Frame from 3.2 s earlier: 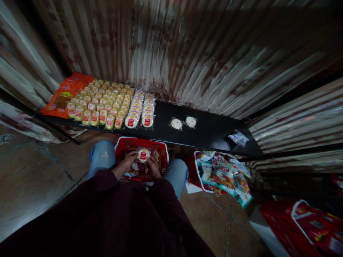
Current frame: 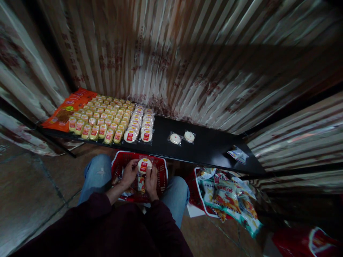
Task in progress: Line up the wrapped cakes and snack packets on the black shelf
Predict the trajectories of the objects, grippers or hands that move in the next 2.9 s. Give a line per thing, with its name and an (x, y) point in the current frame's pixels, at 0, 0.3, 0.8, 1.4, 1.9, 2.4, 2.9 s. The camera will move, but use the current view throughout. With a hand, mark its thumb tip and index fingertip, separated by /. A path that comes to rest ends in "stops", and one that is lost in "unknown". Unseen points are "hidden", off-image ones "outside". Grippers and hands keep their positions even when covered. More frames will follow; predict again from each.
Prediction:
round white wrapped cake with red label: (144, 166) (144, 157) (145, 144) (146, 143) (146, 140) stops
left hand: (138, 167)/(139, 161) (137, 157)/(138, 155) (139, 148)/(141, 141) (140, 150)/(143, 141) (141, 152)/(146, 142) stops

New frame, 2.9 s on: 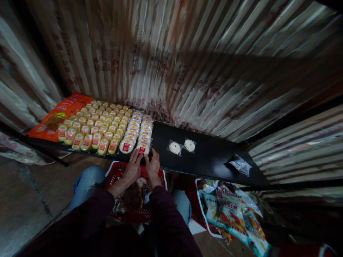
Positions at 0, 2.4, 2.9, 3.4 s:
right hand: (147, 155)/(152, 149) (139, 190)/(136, 184) (140, 186)/(139, 184) unknown

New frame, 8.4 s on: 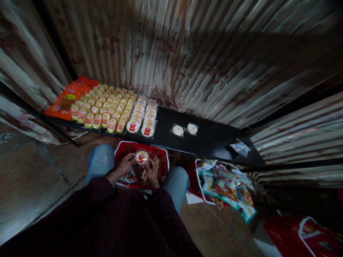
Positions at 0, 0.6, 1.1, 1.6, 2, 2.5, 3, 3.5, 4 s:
round white wrapped cake with red label: (141, 158) (143, 149) (145, 142) (146, 136) (147, 135) (148, 134) stops
left hand: (139, 158)/(137, 157) (138, 151)/(139, 147) (140, 145)/(139, 139) (141, 139)/(141, 133) (143, 138)/(142, 131) (145, 138)/(148, 133) stops
right hand: (146, 162)/(146, 160) (148, 154)/(148, 150) (149, 147)/(151, 143) (150, 141)/(151, 138) (151, 139)/(152, 137) (153, 138)/(154, 135) (152, 137)/(154, 133) stops

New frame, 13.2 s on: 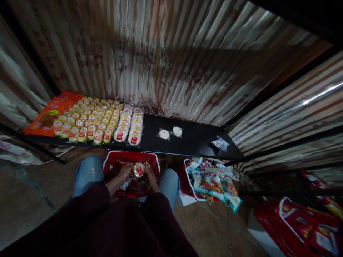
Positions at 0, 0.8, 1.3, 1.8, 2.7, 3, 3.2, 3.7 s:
round white wrapped cake with red label: (139, 170) (137, 170) (139, 166) (140, 163) (145, 163) (146, 160) (149, 156) (154, 147)
left hand: (137, 166)/(136, 168) (136, 159)/(134, 163) (137, 167)/(136, 167) (137, 164)/(137, 164) (142, 164)/(143, 162) (143, 164)/(144, 160) (145, 161)/(145, 156) (150, 150)/(148, 146)
right hand: (145, 168)/(143, 166) (142, 167)/(143, 166) (145, 165)/(146, 165) (143, 165)/(144, 165) (147, 165)/(147, 162) (148, 164)/(148, 160) (150, 162)/(151, 157) (156, 150)/(155, 147)

